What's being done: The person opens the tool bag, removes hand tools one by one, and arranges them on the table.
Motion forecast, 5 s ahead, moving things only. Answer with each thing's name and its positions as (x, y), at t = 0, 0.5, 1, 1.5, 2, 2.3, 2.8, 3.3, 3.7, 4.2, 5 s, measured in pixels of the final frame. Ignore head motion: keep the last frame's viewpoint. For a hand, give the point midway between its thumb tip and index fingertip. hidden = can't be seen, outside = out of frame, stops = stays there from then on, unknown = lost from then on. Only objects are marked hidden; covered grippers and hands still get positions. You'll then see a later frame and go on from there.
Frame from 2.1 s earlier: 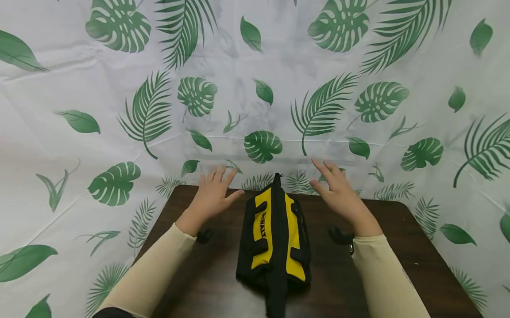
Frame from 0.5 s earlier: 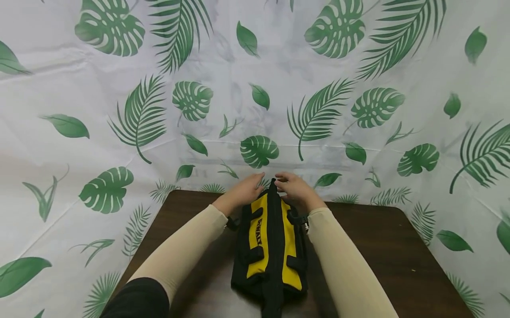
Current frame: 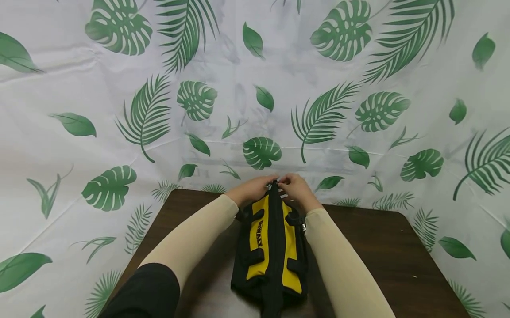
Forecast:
left hand: (278, 182) (278, 186) (274, 186) (275, 186) (275, 186) (275, 186) (275, 187) (275, 187) (275, 187) (277, 186) (268, 215)
right hand: (280, 184) (281, 187) (279, 200) (281, 216) (282, 236) (281, 249) (284, 269) (280, 295) (280, 314) (275, 277) (293, 241)

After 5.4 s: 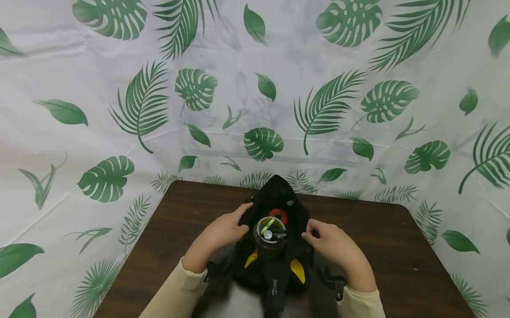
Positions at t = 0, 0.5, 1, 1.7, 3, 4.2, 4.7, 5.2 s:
left hand: (253, 214) (247, 214) (234, 212) (241, 206) (250, 211) stops
right hand: (308, 236) (316, 227) (328, 225) (313, 225) (277, 219) (270, 211) (271, 221) (282, 209)

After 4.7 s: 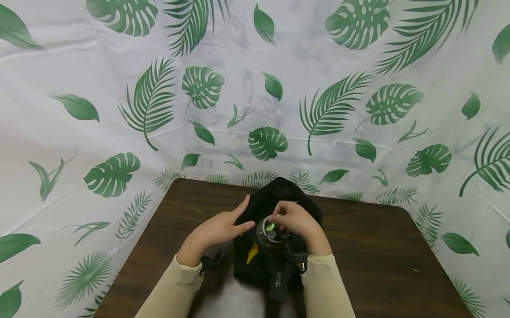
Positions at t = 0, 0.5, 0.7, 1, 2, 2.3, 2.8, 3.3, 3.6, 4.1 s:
light green scissors: (271, 226) (281, 218) (289, 212) (304, 200) (353, 212) (353, 215) (338, 220) stops
right hand: (275, 218) (286, 207) (294, 202) (316, 192) (366, 218) (362, 219) (347, 223) (345, 225) (345, 224) (350, 219)

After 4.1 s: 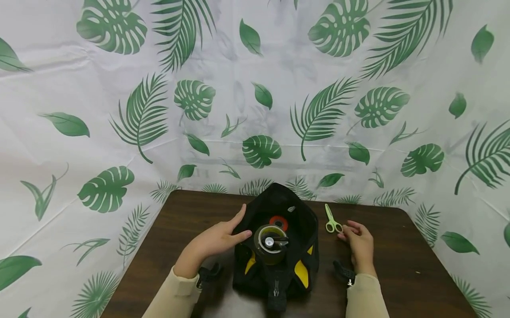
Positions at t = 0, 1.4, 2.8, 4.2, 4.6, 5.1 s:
black and silver utility knife: (280, 243) (280, 243) (280, 242) (299, 205) (328, 202) (382, 200)
right hand: (347, 223) (298, 210) (279, 235) (304, 197) (344, 191) (400, 197)

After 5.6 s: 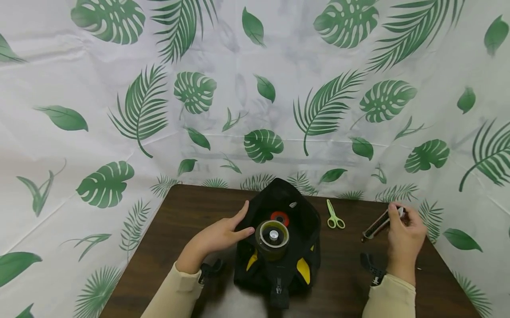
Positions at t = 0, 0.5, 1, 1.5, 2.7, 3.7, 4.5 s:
black and silver utility knife: (382, 223) (367, 225) (362, 216) (358, 217) (352, 218) stops
right hand: (394, 205) (390, 222) (377, 220) (366, 222) (373, 220) (356, 201) (302, 208)

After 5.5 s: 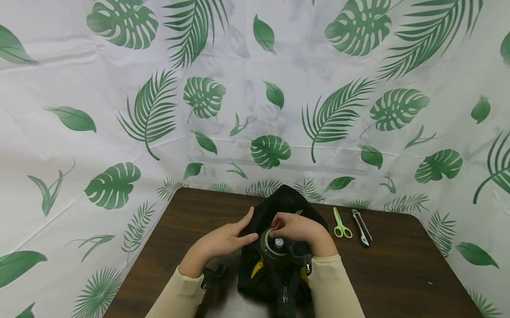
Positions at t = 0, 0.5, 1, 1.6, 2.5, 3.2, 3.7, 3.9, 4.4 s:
blue and white marker: (279, 242) (278, 242) (278, 236) (290, 222) (379, 213) (398, 224) (394, 227) (391, 231) (383, 230)
right hand: (274, 232) (277, 243) (279, 235) (290, 216) (383, 206) (414, 223) (400, 229) (395, 230) (390, 233)

